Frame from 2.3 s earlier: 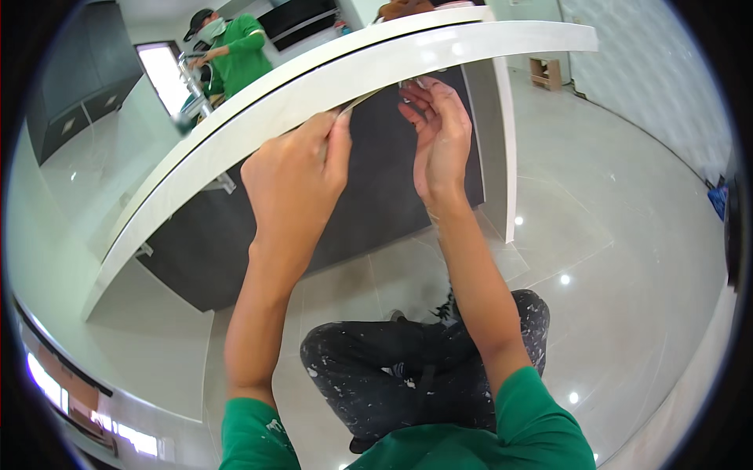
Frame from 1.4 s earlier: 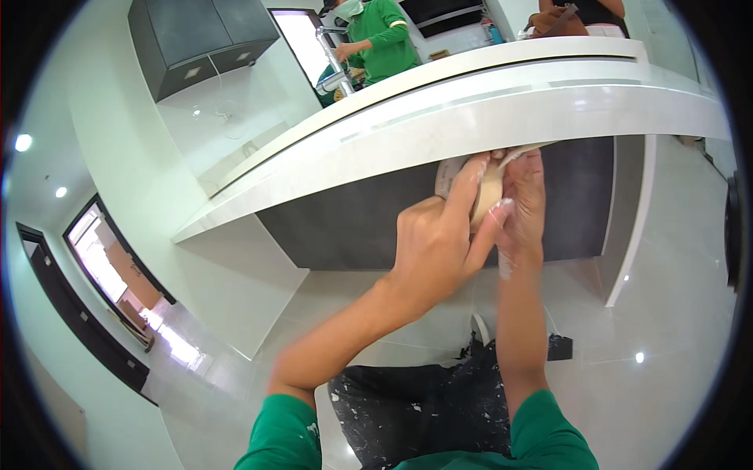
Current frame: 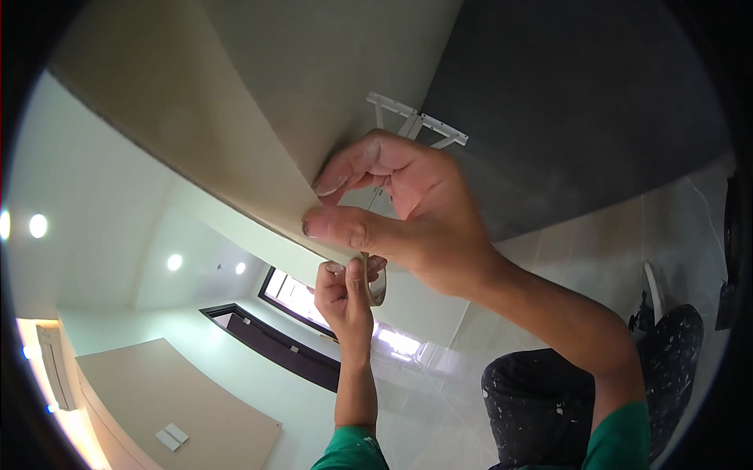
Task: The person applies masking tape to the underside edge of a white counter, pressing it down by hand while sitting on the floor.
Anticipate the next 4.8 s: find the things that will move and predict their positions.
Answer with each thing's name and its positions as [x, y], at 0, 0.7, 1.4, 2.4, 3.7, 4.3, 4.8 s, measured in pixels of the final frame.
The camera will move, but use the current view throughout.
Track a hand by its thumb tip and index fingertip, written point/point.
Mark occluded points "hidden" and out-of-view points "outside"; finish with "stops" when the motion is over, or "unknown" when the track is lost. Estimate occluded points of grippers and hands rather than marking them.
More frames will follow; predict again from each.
roll of beige masking tape: [373, 280] [363, 280] [363, 280] [362, 276] [359, 274] [360, 271] [359, 263]
left hand: [355, 261]/[354, 268] [336, 256]/[344, 265] [335, 258]/[343, 260] [335, 255]/[346, 258] [337, 254]/[344, 257] [337, 253]/[345, 255] [329, 256]/[340, 258]
right hand: [318, 239]/[317, 190] [319, 244]/[331, 232] [318, 247]/[329, 231] [314, 242]/[329, 228] [314, 244]/[334, 222] [318, 236]/[338, 220] [273, 274]/[299, 149]

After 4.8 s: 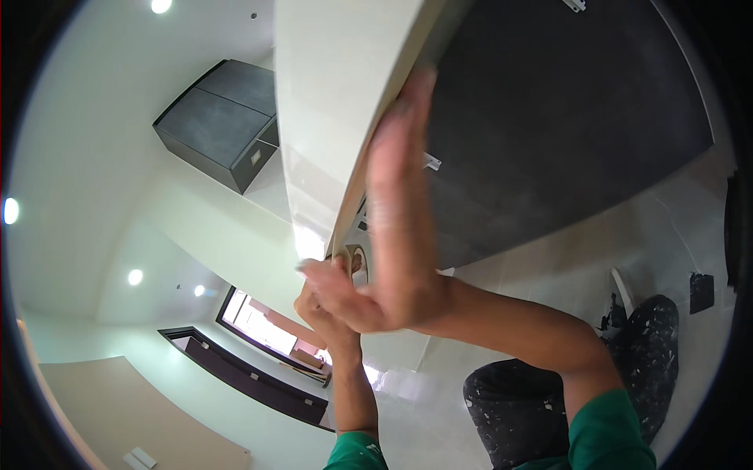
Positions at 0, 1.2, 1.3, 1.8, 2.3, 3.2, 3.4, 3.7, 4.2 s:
roll of beige masking tape: [354, 267] [367, 255] [364, 259] [400, 244] [386, 261] [365, 257] [359, 256] stops
left hand: [324, 259]/[333, 263] [373, 245]/[368, 241] [377, 250]/[370, 245] [399, 246]/[386, 241] [395, 265]/[377, 258] [327, 256]/[309, 252] [320, 260]/[279, 237] [316, 251]/[269, 226] [316, 249]/[275, 226]
right hand: [297, 258]/[381, 112] [394, 250]/[390, 225] [403, 271]/[396, 240] [418, 283]/[424, 241] [419, 287]/[408, 271] [369, 285]/[348, 248] [363, 290]/[340, 247] stops

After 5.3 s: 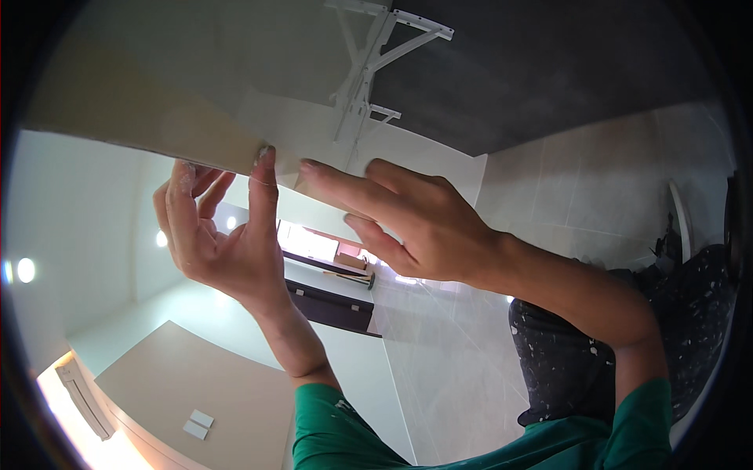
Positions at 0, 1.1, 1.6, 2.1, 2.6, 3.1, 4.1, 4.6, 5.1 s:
roll of beige masking tape: [329, 183] [328, 190] [330, 189] [327, 187] [328, 187] [359, 201] [328, 189] stops
left hand: [260, 155]/[203, 145] [243, 154]/[185, 150] [246, 155]/[187, 148] [244, 159]/[188, 149] [285, 181]/[244, 166] [278, 179]/[242, 162] [245, 198]/[222, 163] [242, 200]/[221, 162] [287, 178]/[250, 164]
right hand: [360, 221]/[309, 174] [345, 224]/[304, 184] [349, 226]/[302, 184] [347, 225]/[297, 186] [345, 222]/[303, 186] [363, 241]/[336, 212] [335, 219]/[305, 190] [340, 212]/[310, 193] [341, 214]/[306, 195]

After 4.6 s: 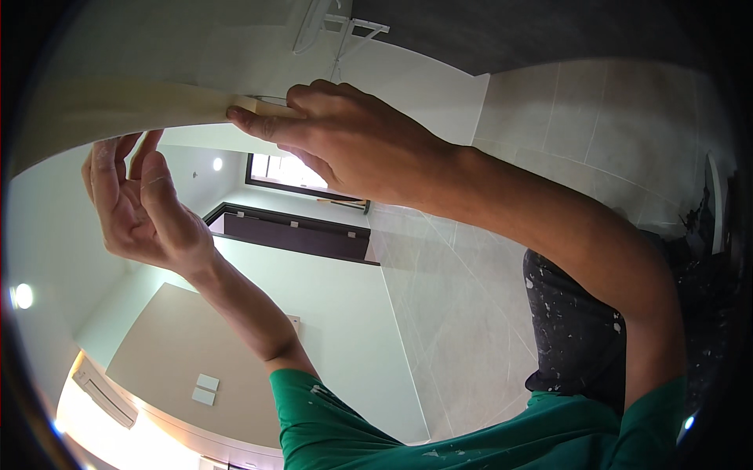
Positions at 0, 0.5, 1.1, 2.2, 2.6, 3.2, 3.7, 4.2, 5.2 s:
roll of beige masking tape: [269, 108] [274, 107] [330, 120] [300, 114] [301, 115] [299, 112] [346, 125] [320, 120] [306, 120]
left hand: [147, 157]/[111, 115] [213, 106]/[157, 101] [191, 102]/[143, 105] [170, 116]/[137, 115] [234, 109]/[183, 103] [259, 114]/[227, 111] [253, 110]/[216, 103] [246, 115]/[212, 111] [194, 130]/[193, 104]
right hand: [300, 140]/[248, 119] [302, 143]/[247, 124] [345, 148]/[306, 126] [314, 139]/[274, 120] [312, 139]/[275, 118] [322, 145]/[283, 124] [352, 150]/[318, 130] [326, 146]/[294, 130] [313, 141]/[288, 132]

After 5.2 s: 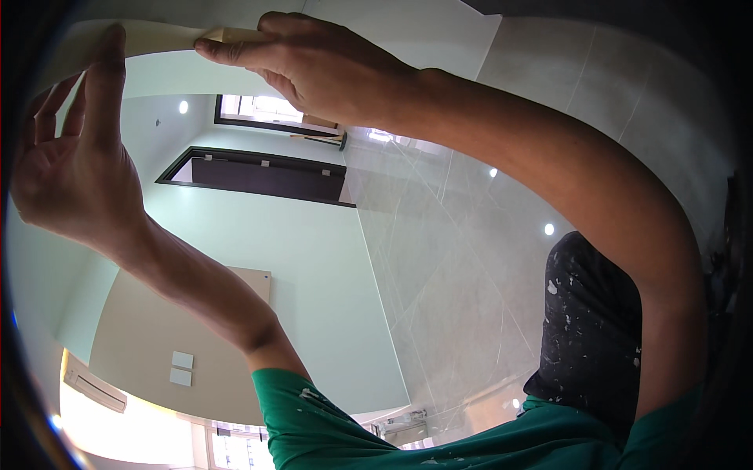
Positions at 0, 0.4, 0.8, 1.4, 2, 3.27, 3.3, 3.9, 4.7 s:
roll of beige masking tape: [241, 35] [240, 34] [238, 24] [189, 72] stops
right hand: [258, 71]/[215, 61] [254, 62]/[209, 53] [272, 71]/[221, 47] [670, 190]/[677, 98] unknown

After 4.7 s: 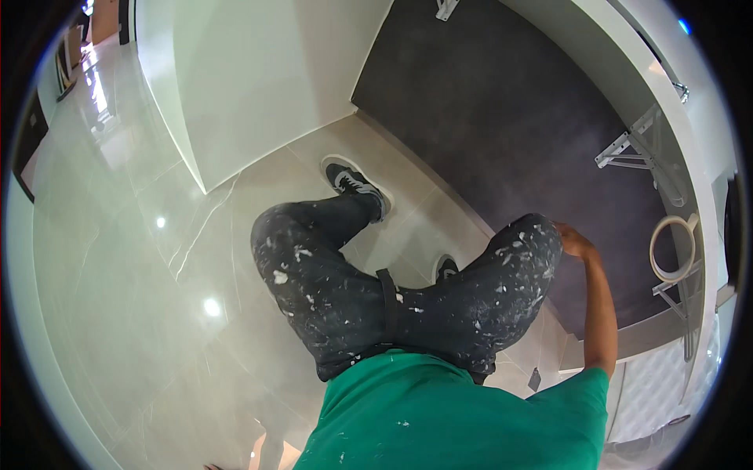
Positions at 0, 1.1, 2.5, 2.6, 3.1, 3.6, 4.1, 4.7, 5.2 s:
left hand: [227, 468]/[208, 464] [245, 450]/[244, 453] outside outside [248, 415]/[233, 418] unknown
right hand: [545, 237]/[543, 231] [518, 261]/[518, 255] [252, 146]/[274, 114] [251, 165]/[265, 138] [306, 205]/[298, 186] [543, 369]/[544, 371] [474, 418]/[481, 425] [474, 419]/[487, 430] [480, 424]/[491, 432]

